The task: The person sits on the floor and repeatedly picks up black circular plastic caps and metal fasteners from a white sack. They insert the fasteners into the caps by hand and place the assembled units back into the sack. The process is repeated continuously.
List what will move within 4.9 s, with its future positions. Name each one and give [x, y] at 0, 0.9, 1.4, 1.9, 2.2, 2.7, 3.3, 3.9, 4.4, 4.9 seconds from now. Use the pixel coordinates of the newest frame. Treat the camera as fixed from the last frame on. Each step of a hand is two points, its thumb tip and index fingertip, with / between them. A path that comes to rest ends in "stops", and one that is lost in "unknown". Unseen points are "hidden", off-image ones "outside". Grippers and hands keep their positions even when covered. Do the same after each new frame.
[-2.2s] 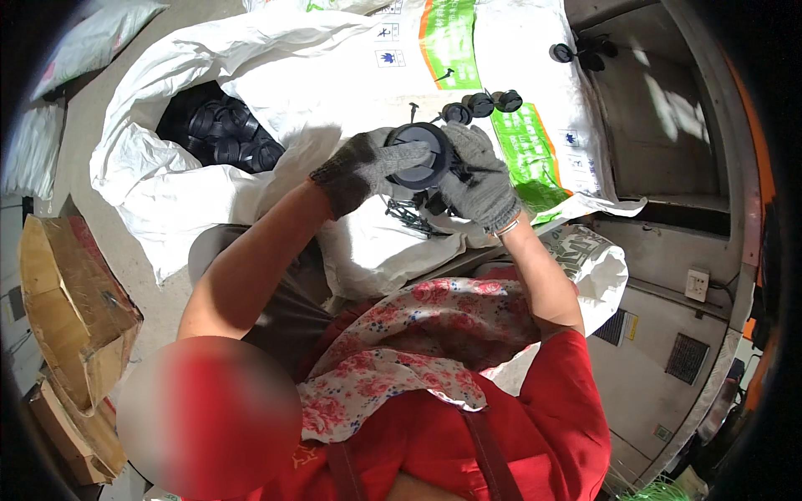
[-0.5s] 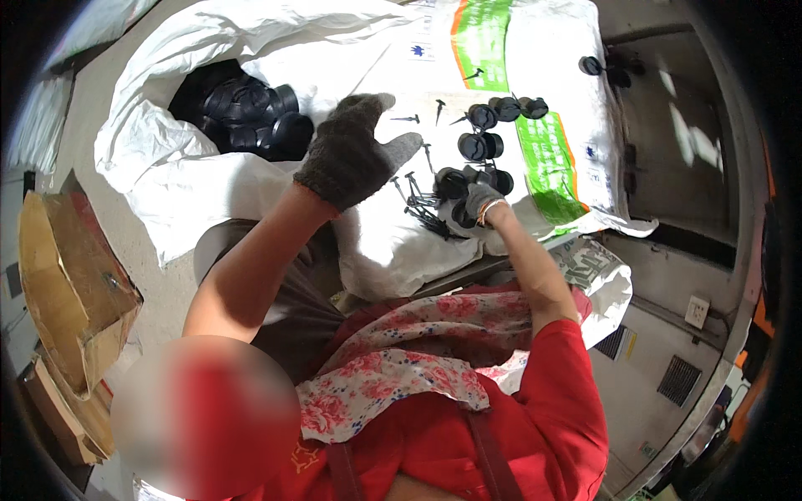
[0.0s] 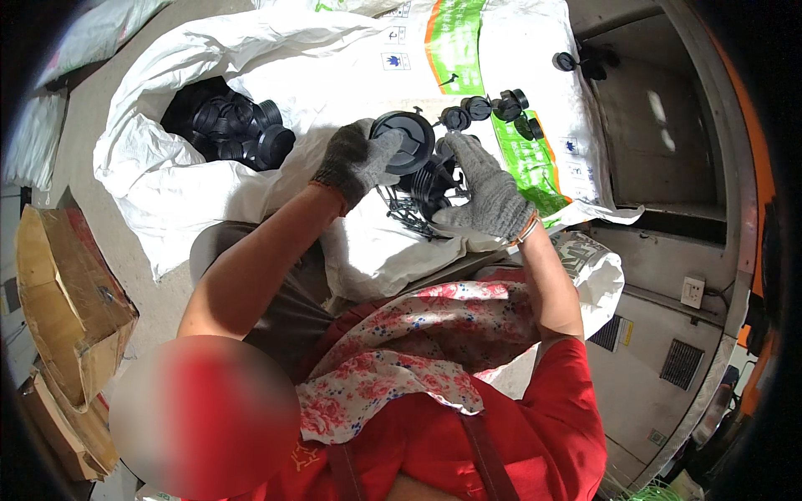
black plastic cap pair: [414, 150] [435, 146] hidden hidden hidden hidden hidden hidden hidden hidden
black plastic cap pair: hidden [417, 189] [417, 189] [416, 161] [450, 165] [432, 182] [399, 143] hidden hidden hidden
black plastic cap pair: hidden hidden hidden hidden hidden hidden [485, 182] [462, 196] [431, 175] [420, 201]
left hand: [406, 139]/[403, 137] [411, 147]/[410, 123] [342, 117]/[315, 82] [404, 156]/[387, 146] [422, 153]/[421, 145] [414, 190]/[426, 170] [381, 160]/[387, 132] [361, 147]/[341, 99] [407, 170]/[392, 148] [409, 205]/[421, 174]
right hand: [448, 182]/[448, 147] [475, 105]/[461, 103] [425, 164]/[428, 154] [445, 201]/[449, 177] [444, 192]/[460, 137] [445, 185]/[443, 178] [400, 141]/[411, 132] [465, 188]/[472, 189] [461, 196]/[447, 177] [448, 189]/[446, 165]

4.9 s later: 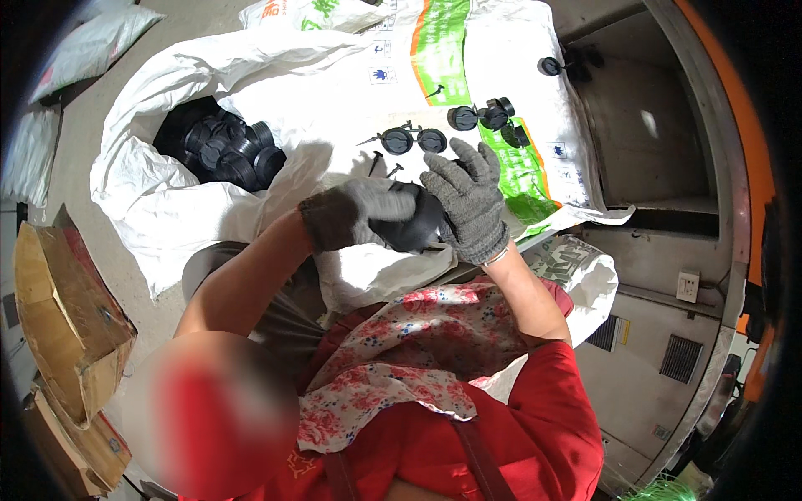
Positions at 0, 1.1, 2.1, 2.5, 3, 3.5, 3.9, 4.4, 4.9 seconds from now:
black plastic cap pair: [409, 217] [291, 125] hidden hidden hidden hidden hidden hidden hidden
black plastic cap pair: [414, 140] [421, 136] [410, 173] [410, 226] [421, 189] [401, 184] [248, 118] stops
black plastic cap pair: [475, 118] [475, 118] [475, 118] [475, 118] [475, 118] [475, 118] [475, 118] [473, 127] [411, 185]
black plastic cap pair: [510, 127] [510, 127] [510, 127] [510, 127] [510, 127] [510, 127] [510, 127] [497, 111] [399, 204]
left hand: [398, 220]/[409, 189] [316, 140]/[292, 99] [385, 168]/[391, 162] [403, 230]/[408, 202] [386, 157]/[400, 159] [387, 176]/[402, 156] [315, 155]/[292, 102] [337, 180]/[325, 135] [361, 184]/[346, 142]
right hand: [436, 203]/[433, 180] [388, 131]/[380, 113] [426, 211]/[451, 140] [428, 201]/[420, 186] [478, 142]/[460, 163] [424, 156]/[420, 134] [448, 149]/[470, 125] [489, 109]/[522, 119] [406, 208]/[404, 187]

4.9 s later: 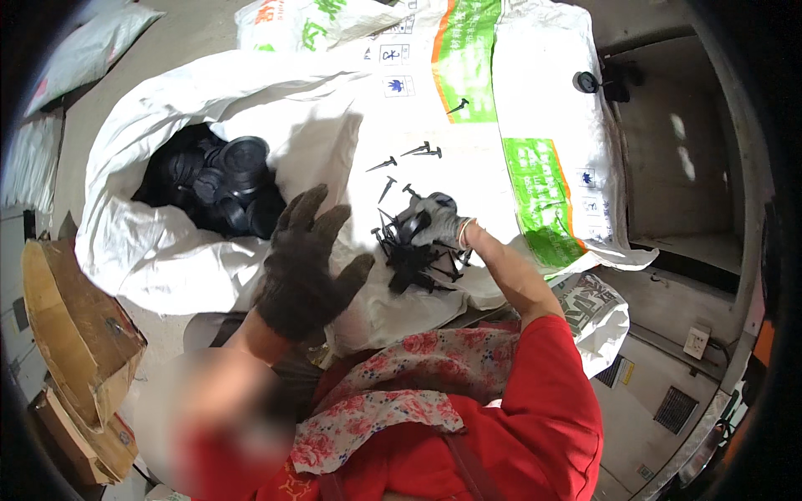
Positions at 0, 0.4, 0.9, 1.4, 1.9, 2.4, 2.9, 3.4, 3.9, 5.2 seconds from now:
black plastic cap pair: [424, 215] [412, 258] [410, 235] [435, 301] [418, 241] hidden hidden hidden hidden hidden
black plastic cap pair: [406, 261] [343, 400] [343, 400] [343, 400] [343, 400] [392, 288] [391, 262] [399, 298] [422, 297] hidden
black plastic cap pair: hidden hidden hidden hidden hidden hidden [512, 131] [431, 108] stops
bunch of black pins: [413, 259] [413, 259] [413, 259] [413, 259] [413, 259] [413, 259] [413, 259] [413, 259] [413, 259] [390, 241]
left hand: [359, 260]/[342, 211] [389, 285]/[387, 227] [377, 221]/[389, 209] [401, 281]/[403, 256] [376, 239]/[373, 201] [331, 225]/[283, 163] [378, 253]/[371, 228] [387, 305]/[403, 265] [365, 248]/[374, 230] [336, 245]/[310, 194]
right hand: [418, 241]/[417, 215] [408, 262]/[413, 232] [417, 264]/[426, 231] [435, 269]/[434, 255] [492, 195]/[477, 187] [409, 259]/[389, 239] [410, 291]/[416, 216] [425, 271]/[414, 244] [489, 246]/[481, 275] [385, 249]/[393, 226]

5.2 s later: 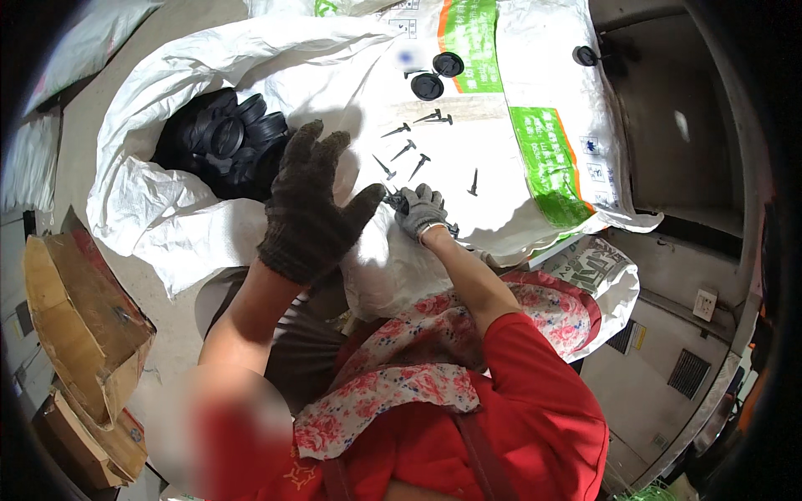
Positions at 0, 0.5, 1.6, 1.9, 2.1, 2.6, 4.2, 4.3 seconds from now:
bunch of black pins: [406, 204] [414, 213] [604, 243] hidden hidden hidden hidden hidden
bunch of black pins: hidden [451, 256] [451, 256] [451, 256] [412, 201] [386, 143] [646, 330] [627, 325]
left hand: [370, 185]/[345, 133] [373, 179]/[354, 133] [367, 170]/[354, 136] [361, 174]/[346, 137] [354, 173]/[334, 132] [356, 177]/[336, 137] [423, 274]/[417, 266] [417, 309]/[416, 300]
right hand: [400, 213]/[407, 191] [412, 215]/[414, 206] [613, 237]/[609, 235] [445, 226]/[451, 201] [408, 207]/[413, 196] [400, 124]/[417, 111] [641, 288]/[640, 292] [633, 287]/[634, 290]

